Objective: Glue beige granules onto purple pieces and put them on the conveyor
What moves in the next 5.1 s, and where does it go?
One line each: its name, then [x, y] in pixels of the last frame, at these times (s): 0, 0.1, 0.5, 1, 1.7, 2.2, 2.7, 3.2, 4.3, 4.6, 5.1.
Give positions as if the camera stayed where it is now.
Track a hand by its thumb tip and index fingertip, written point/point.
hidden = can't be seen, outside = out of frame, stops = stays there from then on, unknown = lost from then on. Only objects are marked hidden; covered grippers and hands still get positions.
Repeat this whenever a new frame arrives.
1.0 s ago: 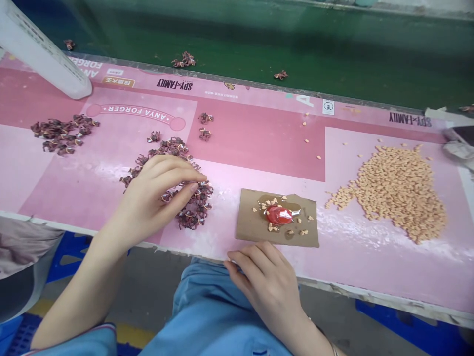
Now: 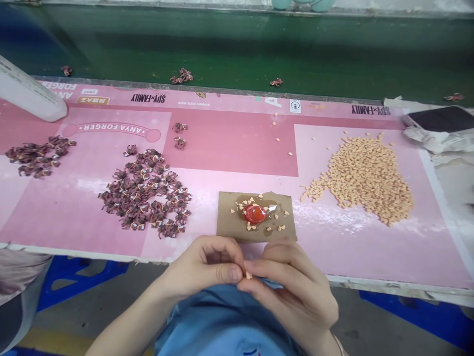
cluster of purple pieces: [182, 76] [182, 76] [182, 76] [182, 76] [182, 76] [239, 79] [201, 88] [184, 126] [177, 133] stops
purple piece: [67, 70] [67, 70] [67, 70] [67, 70] [67, 70] [67, 70] [67, 70] [67, 70] [165, 72] [165, 55] [259, 242]
beige granule: [248, 275] [249, 275] [253, 270] [253, 264] [272, 246] [294, 219] [274, 214] [265, 214] [286, 215] [293, 213] [288, 250]
left hand: [249, 276]/[236, 280] [251, 273]/[238, 279] [256, 268]/[240, 274] [256, 259]/[240, 267] [260, 230]/[245, 252] [237, 86]/[244, 73] [211, 87]/[208, 87] [191, 126]/[192, 131] [178, 79]/[180, 82] [188, 66]/[174, 69] [269, 249]/[277, 242]
right hand: [246, 276]/[247, 268] [249, 275]/[247, 268] [256, 267]/[243, 255] [255, 270]/[265, 240] [274, 247]/[285, 241] [298, 224]/[309, 218] [278, 214]/[281, 214] [273, 217]/[269, 217] [293, 225]/[288, 218] [300, 218]/[302, 219] [293, 249]/[305, 257]

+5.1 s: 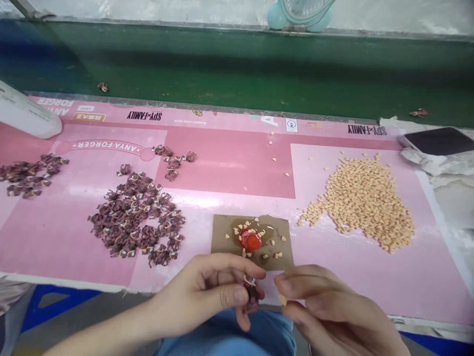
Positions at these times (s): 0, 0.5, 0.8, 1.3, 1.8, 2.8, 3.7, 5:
purple piece: hidden [235, 311] [241, 293] [251, 288] [251, 295] [253, 278] [274, 305] [230, 95]
beige granule: [282, 299] [253, 313] [256, 303] [259, 288] hidden hidden hidden hidden
left hand: [261, 303]/[271, 289] [238, 292]/[255, 303] [241, 284]/[253, 283] [245, 275]/[249, 275] [245, 281]/[251, 281] [261, 266]/[259, 243] [265, 297]/[263, 264] [226, 103]/[226, 90]
right hand: [288, 296]/[300, 314] [261, 317]/[263, 327] [265, 300]/[249, 305] [266, 298]/[266, 311] [257, 308]/[251, 309] [270, 295]/[251, 282] [272, 301]/[263, 325] unknown

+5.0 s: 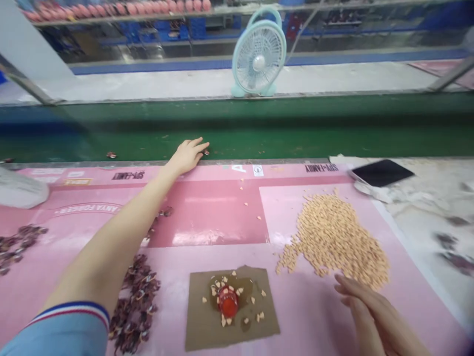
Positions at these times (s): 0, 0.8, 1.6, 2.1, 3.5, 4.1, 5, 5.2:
purple piece: [205, 152] [301, 181] stops
purple piece: hidden [142, 268] outside outside [164, 317] [159, 294] [168, 273] [168, 273]
beige granule: hidden hidden hidden hidden [281, 275] [269, 295] [221, 350] [223, 346]
left hand: [204, 157]/[203, 147] [138, 283]/[130, 276] outside/[206, 347] [205, 355]/[212, 355] [163, 322]/[155, 319] [161, 295]/[167, 286] [209, 344]/outside [211, 350]/[222, 350]

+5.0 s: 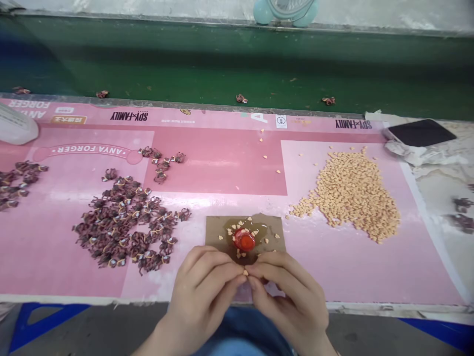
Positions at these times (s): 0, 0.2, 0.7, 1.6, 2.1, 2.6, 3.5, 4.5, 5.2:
purple piece: [241, 99] [241, 99] [241, 99] [213, 109] [188, 252] [222, 280] [236, 271] [243, 83] [256, 71]
purple piece: [102, 94] [102, 94] [102, 94] [102, 94] [102, 94] [102, 94] [102, 94] [213, 94] hidden
purple piece: [22, 91] [22, 91] [22, 91] [22, 91] [22, 91] [22, 91] [22, 91] [22, 91] [177, 76]
beige granule: [246, 272] [247, 270] [289, 259] [256, 242] [257, 246] [257, 260] [242, 259] hidden hidden
left hand: [234, 267]/[243, 277] [239, 271]/[246, 272] [241, 119]/[250, 116] [215, 118]/[219, 116] [192, 253]/[194, 237] [223, 261]/[230, 261] [227, 261]/[240, 258] [218, 95]/[218, 93] [175, 91]/[177, 89]
right hand: [254, 268]/[247, 274] [255, 266]/[249, 275] [298, 258]/[293, 265] [266, 244]/[257, 246] [266, 246]/[257, 249] [265, 257]/[258, 265] [249, 284]/[236, 269] unknown

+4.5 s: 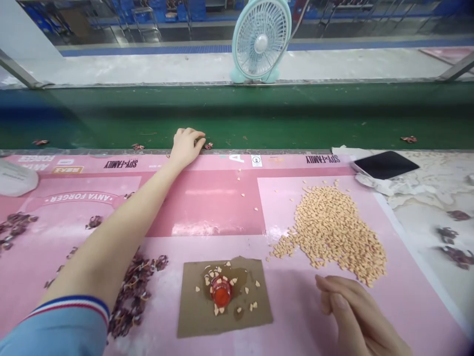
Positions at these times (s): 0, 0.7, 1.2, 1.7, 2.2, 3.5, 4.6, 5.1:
purple piece: [208, 145] [359, 167] stops
purple piece: [138, 146] [159, 140] [150, 138] [129, 246] [134, 282] outside [199, 351] [192, 155]
beige granule: hidden hidden hidden [284, 278] [230, 292] outside hidden hidden
left hand: [202, 140]/[202, 138] [165, 140]/[167, 137] [159, 141]/[158, 139] [134, 249]/[138, 243] [133, 285]/[145, 273] outside [209, 309]/[193, 348] [195, 149]/[194, 157]

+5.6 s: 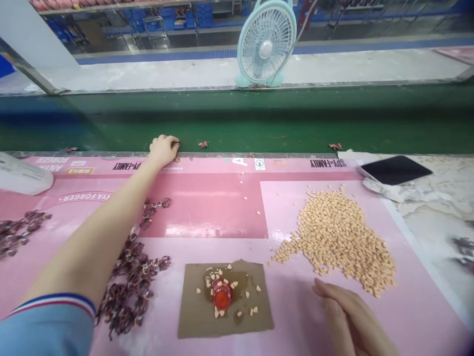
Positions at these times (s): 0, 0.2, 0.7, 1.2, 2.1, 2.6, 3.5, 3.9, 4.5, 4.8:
purple piece: [175, 144] [169, 144] [153, 253] [166, 302] [208, 338] [209, 329] [205, 319] [211, 325] [205, 316] [190, 288]
beige granule: hidden hidden hidden [294, 266] [243, 322] [212, 330] [225, 315] [204, 334] hidden hidden
left hand: [183, 143]/[178, 141] [179, 143]/[175, 144] [146, 267]/[154, 258] [158, 315]/[161, 301] [204, 334]/[214, 345] [200, 321]/[211, 333] [189, 323]/[189, 334] [188, 337]/[193, 355] [186, 313]/[191, 315] [170, 292]/[181, 297]

